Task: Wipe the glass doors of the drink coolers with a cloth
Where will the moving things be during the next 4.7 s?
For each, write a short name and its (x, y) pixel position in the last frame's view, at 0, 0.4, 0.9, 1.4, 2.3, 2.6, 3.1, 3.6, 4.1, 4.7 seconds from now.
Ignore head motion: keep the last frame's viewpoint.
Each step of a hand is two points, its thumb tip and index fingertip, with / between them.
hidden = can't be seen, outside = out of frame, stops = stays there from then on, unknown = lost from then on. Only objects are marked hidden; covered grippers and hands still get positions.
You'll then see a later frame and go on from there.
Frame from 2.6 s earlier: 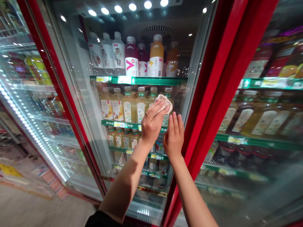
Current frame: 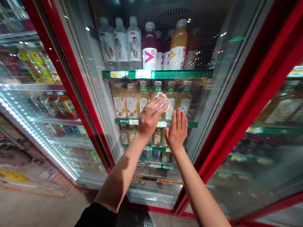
white cleaning cloth: (162, 102) (155, 99) (154, 98) (153, 97) (142, 101) (143, 109) (138, 111) (137, 107) (128, 106) (122, 102)
left hand: (159, 110)/(167, 107) (151, 107)/(159, 102) (151, 106)/(159, 102) (150, 106)/(158, 100) (141, 110)/(147, 104) (141, 116)/(148, 113) (138, 118)/(144, 114) (135, 114)/(141, 111) (127, 114)/(133, 110) (121, 110)/(126, 106)
right hand: (168, 125)/(174, 113) (168, 126)/(174, 113) (162, 126)/(169, 113) (159, 128)/(162, 115) (154, 129)/(155, 116) (153, 130)/(155, 117) (153, 129)/(154, 116) (154, 129)/(155, 116) (141, 128)/(138, 115) (142, 128)/(138, 116)

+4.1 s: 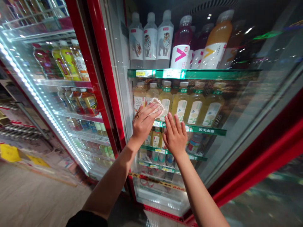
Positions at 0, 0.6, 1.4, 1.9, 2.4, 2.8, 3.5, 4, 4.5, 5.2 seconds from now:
white cleaning cloth: (156, 107) (151, 102) (147, 109) (142, 109) (138, 107) (133, 103) (125, 105) (123, 108) (116, 104) (119, 106)
left hand: (153, 115)/(162, 111) (148, 111)/(156, 107) (144, 117)/(151, 113) (141, 116)/(146, 113) (136, 114)/(142, 111) (132, 112)/(137, 107) (124, 112)/(129, 109) (121, 114)/(126, 112) (116, 109)/(120, 105) (119, 113)/(124, 109)
right hand: (165, 130)/(166, 117) (166, 130)/(166, 118) (155, 129)/(154, 116) (154, 129)/(154, 117) (154, 129)/(154, 116) (142, 125)/(140, 112) (142, 126)/(140, 113) (143, 126)/(139, 113) (138, 128)/(133, 116) (138, 128)/(133, 115)

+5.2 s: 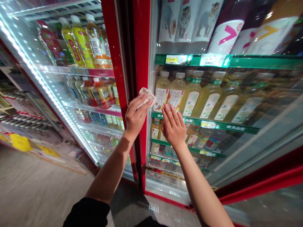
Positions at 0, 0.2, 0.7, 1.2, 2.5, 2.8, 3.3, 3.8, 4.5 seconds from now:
white cleaning cloth: (148, 98) (153, 106) (156, 107) (155, 106) (160, 108) (164, 104) (162, 102) (169, 109) (175, 115)
left hand: (147, 106)/(153, 101) (151, 111)/(158, 108) (155, 113)/(160, 109) (156, 111)/(162, 106) (160, 122)/(166, 106) (160, 120)/(171, 102) (158, 121)/(169, 101) (164, 125)/(172, 106) (172, 131)/(181, 113)
right hand: (163, 123)/(163, 109) (164, 122)/(163, 109) (164, 123)/(164, 110) (177, 126)/(189, 111) (180, 130)/(188, 116) (180, 130)/(190, 116) (185, 134)/(195, 118) (186, 133)/(196, 119) (196, 136)/(210, 120)

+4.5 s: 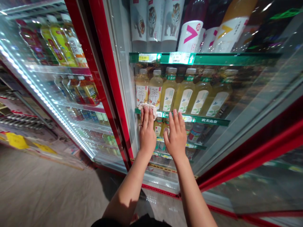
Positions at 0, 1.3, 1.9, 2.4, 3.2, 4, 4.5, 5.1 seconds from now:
white cleaning cloth: (148, 110) (153, 108) (160, 109) (164, 111) (167, 114) (173, 109) (173, 110) (181, 108)
left hand: (148, 125)/(150, 108) (151, 124)/(156, 107) (156, 123)/(163, 107) (160, 127)/(170, 112) (162, 127)/(172, 111) (167, 125)/(179, 109) (167, 125)/(180, 109) (172, 124)/(189, 108)
right hand: (168, 128)/(173, 114) (170, 131)/(173, 118) (172, 130)/(177, 118) (171, 130)/(176, 118) (180, 133)/(184, 122) (182, 131)/(188, 120) (182, 131)/(188, 120) (187, 133)/(194, 122)

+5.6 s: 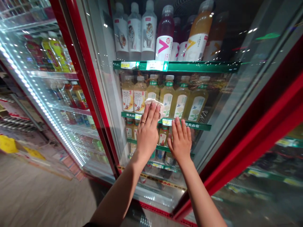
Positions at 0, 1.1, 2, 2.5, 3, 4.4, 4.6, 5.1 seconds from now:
white cleaning cloth: (154, 107) (165, 117) (174, 119) (181, 111) (168, 106) (184, 122) (193, 115) (201, 118)
left hand: (151, 125)/(159, 107) (154, 125)/(153, 111) (155, 126)/(160, 115) (154, 126)/(159, 116) (153, 128)/(158, 116) (154, 128)/(160, 117) (166, 131)/(174, 120) (180, 133)/(191, 121)
right hand: (170, 134)/(173, 122) (174, 119)/(171, 111) (177, 124)/(176, 116) (182, 115)/(179, 103) (172, 113)/(167, 102) (187, 125)/(180, 115) (197, 119)/(191, 110) (202, 122)/(198, 114)

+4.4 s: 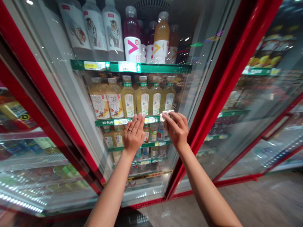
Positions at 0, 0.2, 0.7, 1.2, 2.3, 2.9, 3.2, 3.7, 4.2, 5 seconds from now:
white cleaning cloth: (166, 117) (171, 110) (176, 111) (179, 114) (193, 112) (185, 114) (190, 116) (190, 115) (191, 113) (183, 119)
left hand: (140, 129)/(145, 118) (152, 130)/(160, 118) (163, 128)/(171, 116) (164, 128)/(171, 116) (162, 128)/(172, 116) (163, 128)/(171, 116) (162, 128)/(170, 117) (163, 129)/(171, 117) (164, 128)/(172, 117) (150, 135)/(149, 123)
right hand: (168, 119)/(163, 112) (175, 113)/(170, 106) (178, 114)/(174, 108) (181, 116)/(178, 111) (196, 113)/(192, 108) (187, 116)/(183, 112) (192, 118)/(187, 112) (190, 119)/(186, 111) (183, 126)/(191, 112) (175, 129)/(179, 114)

